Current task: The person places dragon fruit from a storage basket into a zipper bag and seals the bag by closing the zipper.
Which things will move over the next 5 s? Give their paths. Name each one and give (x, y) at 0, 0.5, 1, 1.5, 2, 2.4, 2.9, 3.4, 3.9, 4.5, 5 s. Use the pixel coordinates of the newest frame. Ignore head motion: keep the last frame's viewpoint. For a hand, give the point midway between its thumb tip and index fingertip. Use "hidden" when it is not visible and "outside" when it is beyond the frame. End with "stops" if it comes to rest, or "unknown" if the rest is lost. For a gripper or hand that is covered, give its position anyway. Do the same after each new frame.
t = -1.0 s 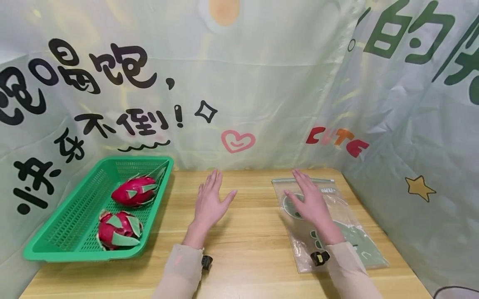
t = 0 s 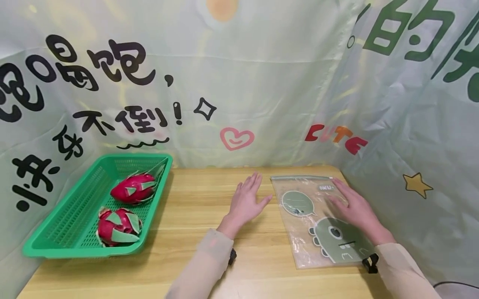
clear zipper bag with green monster print: (323, 220) (323, 220) (323, 220) (316, 219) (305, 220) (287, 217) (265, 206) (246, 202) (241, 211) (240, 210) (244, 213)
left hand: (270, 186) (286, 197) (290, 204) (287, 206) (274, 205) (255, 199) (232, 182) (204, 165) (205, 168) (213, 166) (226, 171)
right hand: (337, 189) (342, 199) (341, 207) (339, 208) (333, 205) (322, 198) (300, 187) (282, 186) (277, 189) (275, 178) (264, 164)

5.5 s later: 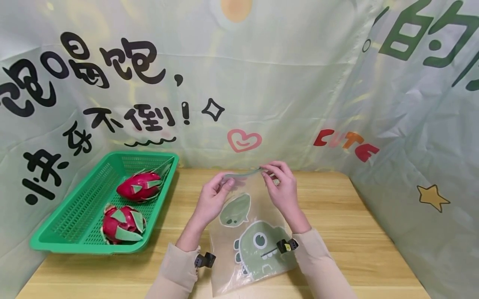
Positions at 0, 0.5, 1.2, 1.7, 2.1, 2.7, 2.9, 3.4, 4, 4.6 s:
clear zipper bag with green monster print: (252, 228) (250, 229) (252, 228) (253, 223) (256, 219) (255, 220) (256, 219) (255, 213) (250, 208) (251, 206)
left hand: (240, 180) (236, 180) (244, 188) (243, 192) (246, 194) (247, 196) (247, 197) (238, 193) (208, 183) (214, 184)
right hand: (267, 170) (266, 174) (250, 188) (248, 190) (251, 188) (251, 195) (252, 195) (261, 192) (279, 185) (275, 184)

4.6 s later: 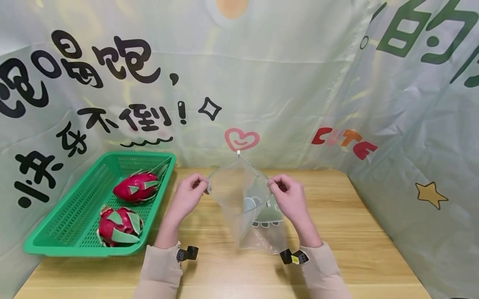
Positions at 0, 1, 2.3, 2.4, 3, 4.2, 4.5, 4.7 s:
left hand: (211, 184) (204, 181) (125, 196) (126, 198) (133, 210) (135, 218) (133, 219) (131, 218)
right hand: (273, 184) (264, 185) stops

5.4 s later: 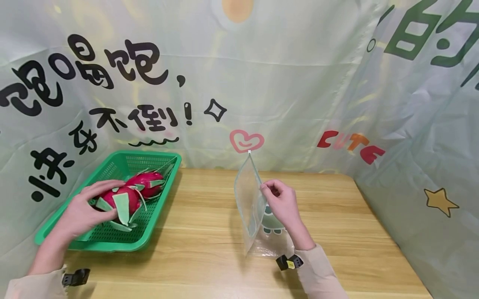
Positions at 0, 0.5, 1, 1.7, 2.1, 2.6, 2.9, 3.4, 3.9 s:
clear zipper bag with green monster print: (259, 209) (258, 209) (258, 209) (257, 211) (260, 218) (263, 220) (268, 217) (273, 208) (278, 195)
pink dragon fruit with broad green leaves: (122, 204) (135, 189) (163, 180) (205, 175) (232, 175) (242, 182) (241, 185) (241, 190) (239, 187)
left hand: (125, 197) (133, 185) (163, 179) (207, 173) (232, 174) (244, 183) (245, 186) (250, 190) (250, 189)

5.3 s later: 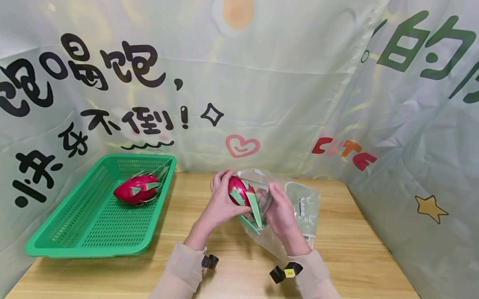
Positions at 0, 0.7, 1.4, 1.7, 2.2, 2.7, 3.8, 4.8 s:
clear zipper bag with green monster print: (272, 212) (274, 213) (268, 210) (267, 211) (286, 212) (286, 213) (257, 206) (255, 210)
pink dragon fruit with broad green leaves: (240, 195) (238, 190) (241, 192) (243, 196) (242, 215) (251, 204) (254, 210) (253, 216)
left hand: (247, 189) (241, 187) (239, 178) (232, 176) (226, 183) (235, 197) (227, 177) (189, 178)
right hand: (272, 188) (277, 186) (276, 187) (266, 188) (263, 191) (284, 182) (292, 181) (289, 183)

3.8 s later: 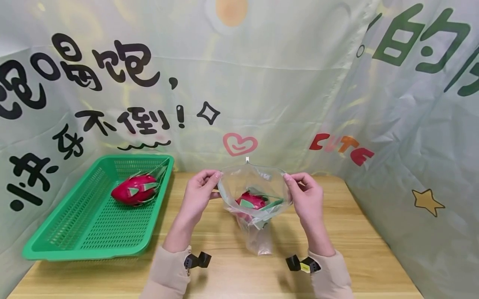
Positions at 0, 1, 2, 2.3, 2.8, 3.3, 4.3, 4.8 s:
pink dragon fruit with green tips: (134, 190) (134, 190) (134, 190) (134, 190) (137, 191) (136, 190) (132, 196) (123, 189)
left hand: (225, 175) (186, 178) (146, 187) (144, 191) (141, 190) (137, 188) (133, 192) (123, 186)

